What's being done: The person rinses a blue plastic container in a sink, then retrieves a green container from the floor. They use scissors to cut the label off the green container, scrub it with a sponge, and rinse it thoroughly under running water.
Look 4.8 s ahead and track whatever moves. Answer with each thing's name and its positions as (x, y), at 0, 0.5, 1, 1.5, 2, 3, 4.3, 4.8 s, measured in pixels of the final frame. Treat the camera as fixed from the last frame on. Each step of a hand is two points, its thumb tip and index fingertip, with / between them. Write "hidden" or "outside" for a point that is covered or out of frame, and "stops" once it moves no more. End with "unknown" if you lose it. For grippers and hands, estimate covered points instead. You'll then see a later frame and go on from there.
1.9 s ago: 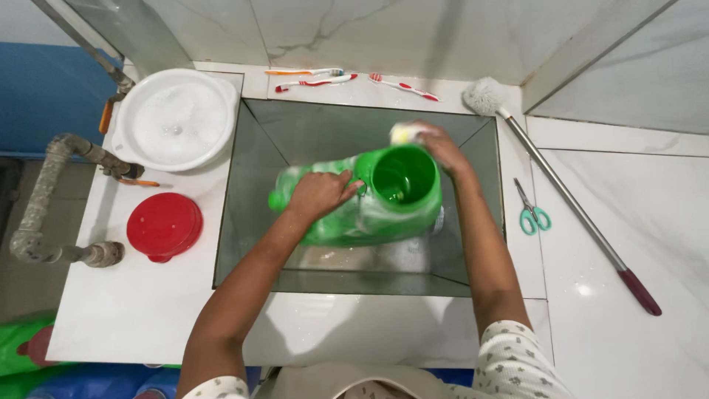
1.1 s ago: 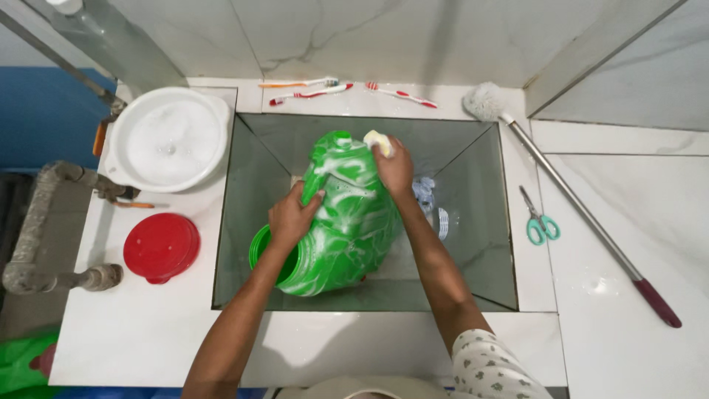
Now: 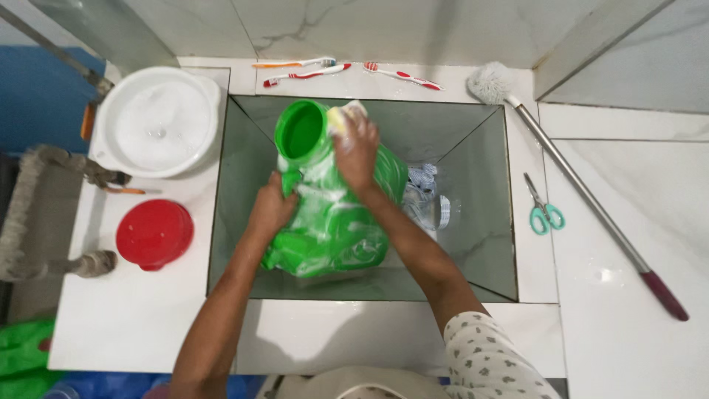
green plastic water container: (335, 199) (338, 217) (350, 197) (339, 201) (301, 237) (299, 259) stops
yellow sponge: (345, 117) (396, 182) (411, 134) (415, 148) (369, 223) (320, 110) (300, 147) (273, 152)
large red lid: (154, 233) (154, 233) (154, 233) (154, 233) (154, 233) (187, 188) (279, 184) (279, 198)
orange valve handle: (87, 122) (87, 122) (87, 122) (78, 122) (89, 111) (57, 114) stops
left hand: (295, 193)/(282, 180) (308, 218)/(310, 208) (327, 187)/(325, 180) (108, 108)/(110, 111) (117, 97)/(106, 103) (138, 177)/(201, 155) (245, 171)/(279, 160) (243, 179)/(272, 169)
right hand: (347, 138)/(354, 121) (392, 183)/(391, 185) (407, 161)/(419, 132) (410, 170)/(426, 152) (361, 246)/(379, 218) (314, 117)/(302, 100) (294, 164)/(294, 144) (274, 186)/(277, 165)

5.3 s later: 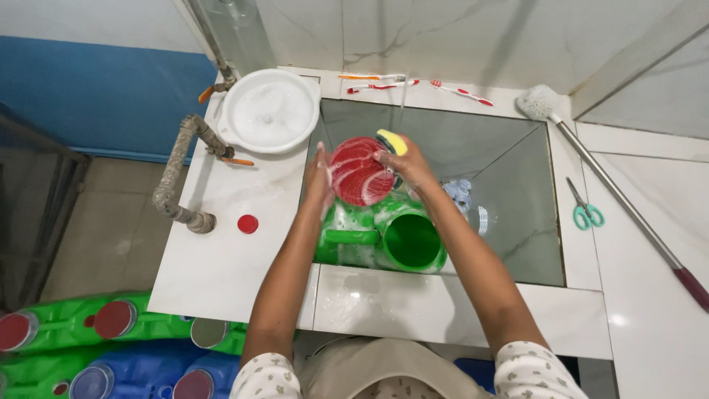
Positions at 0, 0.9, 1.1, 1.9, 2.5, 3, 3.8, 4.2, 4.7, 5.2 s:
green plastic water container: (380, 235) (380, 235) (380, 235) (398, 192) (398, 168) (397, 169) (397, 169) (394, 171) (396, 174) (418, 152)
yellow sponge: (391, 143) (345, 152) (345, 209) (413, 100) (403, 98) (400, 92) (326, 98) (267, 112) stops
large red lid: (361, 171) (342, 177) (319, 170) (255, 201) stops
left hand: (319, 142)/(324, 150) (325, 155)/(346, 146) (311, 162)/(307, 141) (381, 186)/(370, 178) (391, 161)/(378, 160) (392, 160)/(376, 159) (394, 162)/(378, 160) (384, 160)/(368, 158) (375, 162)/(361, 159) (414, 125)/(401, 106)
right hand: (376, 150)/(380, 137) (342, 175)/(343, 169) (332, 202)/(329, 197) (410, 98)/(412, 80) (411, 90)/(400, 89) (406, 90)/(390, 90) (345, 99)/(336, 85) (403, 83)/(398, 90) (396, 76)/(392, 80) (406, 70)/(402, 80)

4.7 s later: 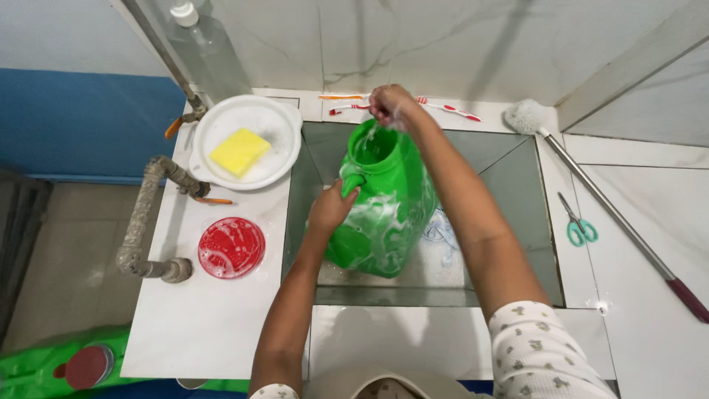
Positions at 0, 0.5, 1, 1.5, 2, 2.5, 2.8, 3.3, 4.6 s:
green plastic water container: (380, 202) (401, 177) (422, 177) (392, 181) (371, 199) (414, 173) (393, 179) (397, 185) (440, 194)
red and white toothbrush: (449, 109) (449, 109) (449, 109) (449, 109) (449, 109) (449, 109) (446, 90) (448, 170) (461, 199)
left hand: (358, 190)/(343, 185) (396, 150)/(382, 130) (420, 152)/(422, 130) (383, 159)/(371, 150) (349, 190)/(339, 183) (405, 154)/(396, 128) (370, 164)/(353, 162) (389, 169)/(372, 166) (446, 192)/(436, 181)
right hand: (376, 99)/(372, 103) (386, 96)/(382, 106) (386, 96)/(381, 106) (390, 104)/(386, 112) (391, 100)/(387, 111) (391, 90)/(387, 105) (455, 89)/(457, 85) (460, 181)/(460, 175) (469, 234)/(468, 205)

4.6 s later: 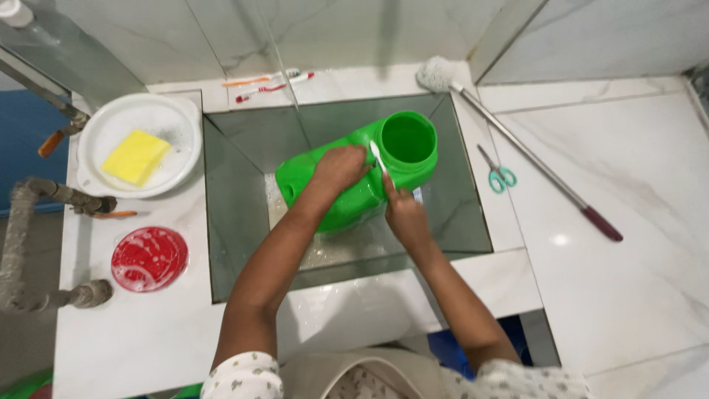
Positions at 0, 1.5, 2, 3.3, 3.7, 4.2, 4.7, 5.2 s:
green plastic water container: (357, 172) (357, 164) (327, 175) (336, 182) (339, 194) (339, 188) (339, 187) (345, 184)
red and white toothbrush: (383, 172) (385, 171) (496, 144) (500, 152) stops
long metal brush with maroon grip: (521, 149) (521, 149) (521, 149) (435, 98) (389, 171) (392, 185) (403, 188) (397, 191)
left hand: (367, 167)/(356, 158) (369, 166)/(355, 158) (304, 159)/(285, 159) (345, 175)/(329, 168) (348, 199)/(332, 188) (347, 195)/(331, 184) (340, 199)/(326, 184) (350, 194)/(335, 179)
right hand: (395, 205)/(387, 178) (398, 207)/(391, 177) (512, 160)/(513, 151) (443, 106)/(424, 94) (480, 107)/(535, 79) (415, 166)/(421, 183) (456, 174)/(459, 188) (433, 190)/(438, 202)

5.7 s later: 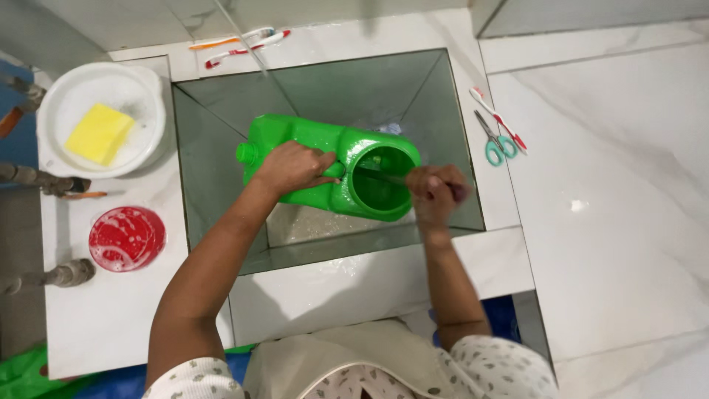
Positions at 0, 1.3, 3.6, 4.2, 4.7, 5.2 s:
green plastic water container: (330, 168) (318, 161) (317, 174) (313, 178) (283, 184) (298, 159)
long metal brush with maroon grip: (390, 180) (362, 184) hidden (538, 127) stops
left hand: (335, 183)/(318, 165) (306, 151)/(295, 156) (294, 126)/(296, 139) (294, 152)/(281, 157) (242, 161)/(242, 171) (275, 142)/(262, 124)
right hand: (434, 177)/(436, 188) (372, 199)/(378, 205) unknown

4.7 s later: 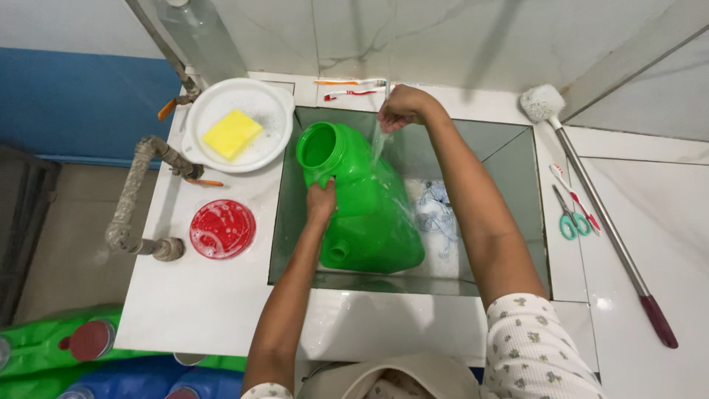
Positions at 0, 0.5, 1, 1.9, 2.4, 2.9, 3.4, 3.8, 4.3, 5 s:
green plastic water container: (360, 205) (385, 186) (398, 181) (381, 188) (365, 198) (396, 183) (379, 188) (377, 219) (297, 166) (295, 146)
left hand: (334, 177)/(329, 186) (371, 167)/(363, 150) (403, 163)/(403, 139) (369, 180)/(363, 162) (328, 184)/(318, 183) (396, 150)/(387, 126) (367, 151)/(365, 162) (310, 212)/(321, 211) (229, 269)/(252, 260) (203, 266)/(222, 254)
right hand: (384, 112)/(382, 116) (386, 105)/(381, 114) (379, 98)/(375, 104) (382, 95)/(379, 103) (385, 106)/(381, 117) (374, 100)/(371, 108) (378, 165)/(365, 139) (362, 171)/(366, 139) outside outside

